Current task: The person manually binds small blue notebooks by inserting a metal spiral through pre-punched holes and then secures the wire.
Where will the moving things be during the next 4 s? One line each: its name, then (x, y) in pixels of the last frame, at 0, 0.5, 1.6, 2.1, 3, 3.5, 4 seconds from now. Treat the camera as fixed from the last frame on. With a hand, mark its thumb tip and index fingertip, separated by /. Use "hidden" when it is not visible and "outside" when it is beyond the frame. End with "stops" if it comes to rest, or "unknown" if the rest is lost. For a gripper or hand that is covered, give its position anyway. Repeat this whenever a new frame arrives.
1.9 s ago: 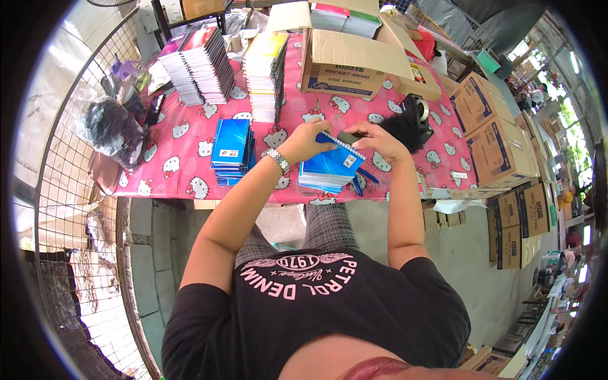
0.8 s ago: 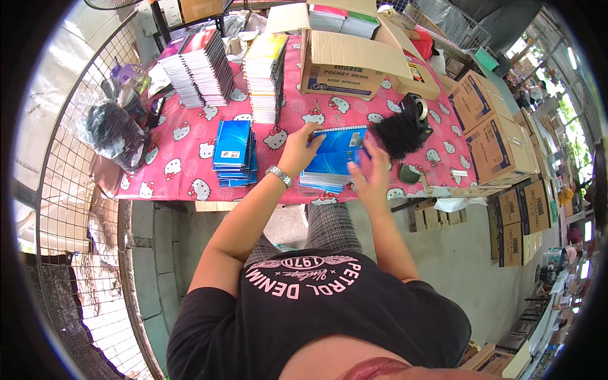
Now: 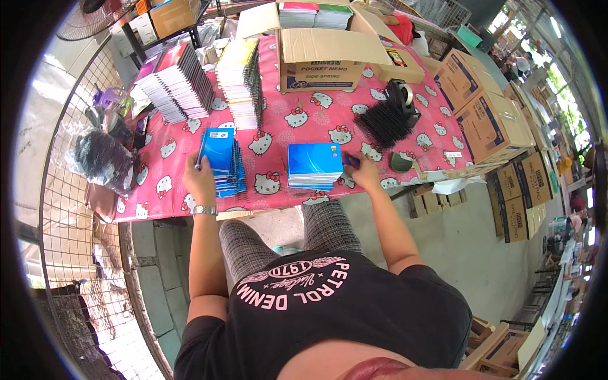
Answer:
dark green rubber pad: (400, 162) (400, 162) (400, 162) (400, 162) (408, 163) (352, 149) (349, 152)
black spiral wire: hidden hidden (356, 148) (345, 148) (338, 150) (338, 154) (335, 156)
left hand: (206, 155)/(201, 151) (312, 164)/(311, 154) (315, 167)/(322, 158) (324, 149)/(319, 142) (339, 160)/(336, 151) (329, 164)/(323, 147) (330, 165)/(325, 144)
right hand: (351, 160)/(356, 150) (367, 142)/(370, 136) (352, 156)/(348, 143) (348, 153)/(342, 141) (389, 147)/(399, 146) (358, 157)/(344, 144) (357, 158)/(339, 140)

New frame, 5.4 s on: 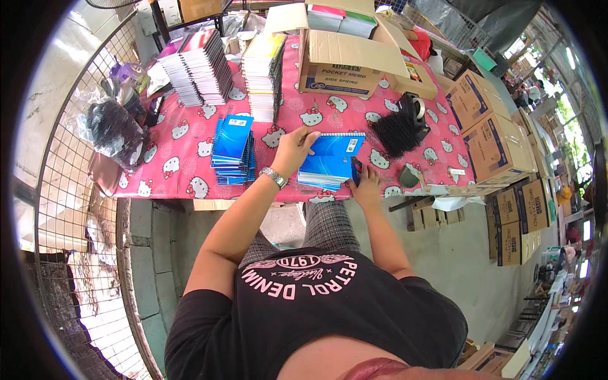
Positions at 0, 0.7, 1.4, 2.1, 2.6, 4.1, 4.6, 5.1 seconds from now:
small blue notebook: (336, 145) (335, 141) (247, 132) (242, 133) stops
small blue notebook: (325, 166) (325, 166) (325, 166) (325, 166) (325, 166) (338, 156) stops
blue-handled pliers: (356, 171) (321, 160) (359, 184) (371, 157) (370, 168) stops
black spiral wire: hidden hidden hidden hidden hidden (377, 142) (362, 154) (361, 161)
left hand: (320, 138)/(316, 133) (312, 143)/(312, 137) (248, 103)/(250, 94) (335, 177)/(334, 147) (293, 153)/(291, 143) (329, 155)/(331, 148) (339, 156)/(336, 148) (342, 158)/(341, 149)
right hand: (359, 175)/(374, 163) (319, 176)/(331, 149) (354, 171)/(358, 161) (360, 167)/(370, 142) (338, 165)/(330, 155) (381, 158)/(380, 141) (361, 155)/(357, 146) (357, 161)/(358, 153)

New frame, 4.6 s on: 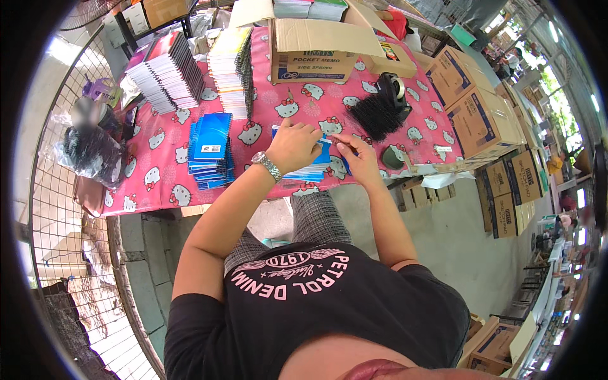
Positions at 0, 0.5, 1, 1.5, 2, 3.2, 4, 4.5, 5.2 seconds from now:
small blue notebook: (315, 148) (313, 150) (298, 149) (306, 145) (305, 148) (306, 150) (315, 145) (306, 150) (307, 151)
dark green rubber pad: (393, 158) (393, 158) (393, 158) (371, 129) (330, 128) (327, 146) (340, 139) (342, 138) (316, 135)
black spiral wire: (342, 142) (342, 149) (335, 152) (327, 148) (323, 148) (322, 146) (333, 144) (322, 151) (312, 142)
left hand: (318, 146)/(315, 138) (321, 148)/(319, 139) (323, 155)/(323, 143) (315, 152)/(304, 139) (314, 155)/(306, 140) (313, 153)/(304, 141) (316, 149)/(310, 135) (309, 155)/(300, 141) (298, 146)/(295, 132)
right hand: (341, 143)/(336, 134) (337, 149)/(337, 141) (336, 149)/(340, 136) (373, 136)/(375, 134) (352, 139)/(335, 132) (320, 154)/(328, 147) (341, 145)/(342, 137) (341, 148)/(324, 135) (332, 142)/(315, 130)

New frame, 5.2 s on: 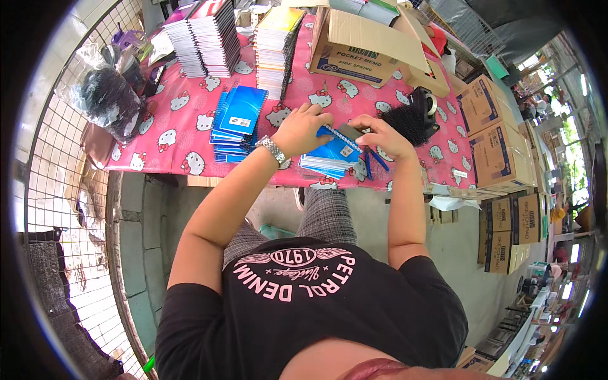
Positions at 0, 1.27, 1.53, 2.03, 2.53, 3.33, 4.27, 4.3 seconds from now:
small blue notebook: (336, 146) (335, 139) (340, 133) (292, 97) (237, 113) stops
blue-handled pliers: (372, 161) (377, 154) (328, 152) (367, 144) (367, 159) stops
dark green rubber pad: (350, 133) (414, 170) stops
black spiral wire: (344, 139) (339, 123) (342, 124) (280, 85) hidden hidden hidden hidden
black spiral wire: hidden hidden hidden hidden hidden (373, 153) (359, 149) (360, 149)
left hand: (328, 140)/(327, 125) (320, 132)/(315, 124) (317, 133)/(314, 127) (264, 110)/(260, 103) (281, 133)/(280, 123) (328, 155)/(329, 151) (341, 149)/(330, 141) (341, 149)/(332, 140)
right hand: (365, 143)/(348, 127) (370, 159)/(390, 143) (325, 172)/(337, 142) (355, 147)/(362, 132) (378, 135)/(384, 135) (372, 149)/(368, 144) (359, 157)/(355, 146) (359, 157)/(354, 146)

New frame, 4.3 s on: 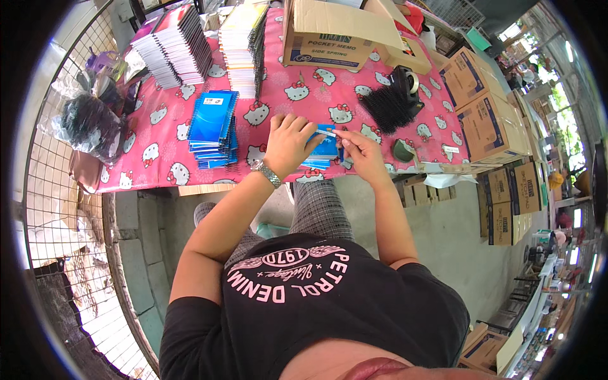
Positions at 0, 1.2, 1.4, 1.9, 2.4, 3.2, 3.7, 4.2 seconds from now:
small blue notebook: (318, 141) (312, 139) (317, 140) (314, 140) (318, 139) (315, 138) (315, 137) (320, 124)
dark green rubber pad: (403, 151) (362, 126) (352, 128) (344, 122) (346, 120) (322, 115) (318, 109) (407, 146)
black spiral wire: (342, 136) (330, 142) (333, 142) (328, 136) (330, 134) (318, 126) (316, 126) (321, 112)
left hand: (322, 138)/(312, 130) (317, 146)/(312, 130) (322, 148)/(317, 132) (322, 146)/(315, 126) (319, 141)/(316, 124) (302, 129)/(301, 117) (298, 125)/(297, 114) (299, 121)/(296, 110)
right hand: (342, 144)/(336, 133) (366, 132)/(353, 120) (355, 140)/(335, 131) (357, 127)/(330, 123) (357, 124)/(334, 115) (341, 120)/(315, 111) (327, 118)/(316, 105) (394, 133)/(409, 130)

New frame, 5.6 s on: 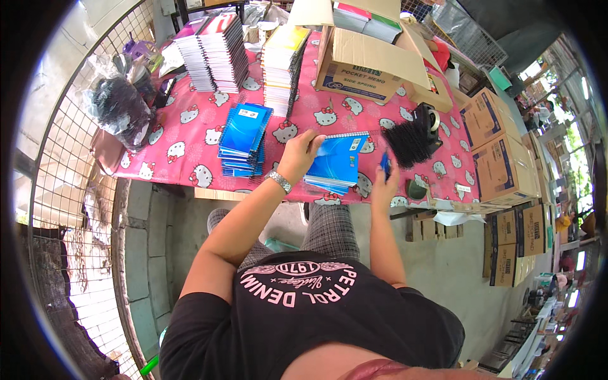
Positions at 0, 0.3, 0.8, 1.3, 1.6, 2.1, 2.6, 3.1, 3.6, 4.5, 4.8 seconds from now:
small blue notebook: (340, 145) (344, 143) (335, 133) (249, 122) (238, 129) stops
small blue notebook: (333, 169) (333, 169) (333, 169) (333, 169) (333, 169) (337, 163) (339, 164) (340, 165) (345, 168) stops
blue-handled pliers: (386, 164) (335, 160) (346, 174) (367, 182) stops
black spiral wire: hidden hidden hidden hidden hidden (407, 142) (372, 166) (368, 170) (372, 162) (365, 163) (365, 162)
left hand: (325, 143)/(320, 135) (321, 145)/(319, 139) (313, 133)/(313, 125) (266, 125)/(255, 101) (259, 129)/(247, 105) (333, 186)/(338, 179) (330, 181)/(337, 175) (331, 181)/(338, 174) (339, 157)/(342, 151) (352, 163)/(350, 156) (353, 167)/(355, 156)
right hand: (374, 168)/(390, 159) (330, 178)/(346, 150) (349, 170)/(349, 155) (384, 156)/(393, 150) (391, 154)/(394, 148) (400, 147)/(402, 137) (368, 166)/(366, 157) (366, 173)/(363, 163) (371, 166)/(370, 157) (367, 167)/(365, 160) (366, 171)/(365, 157)

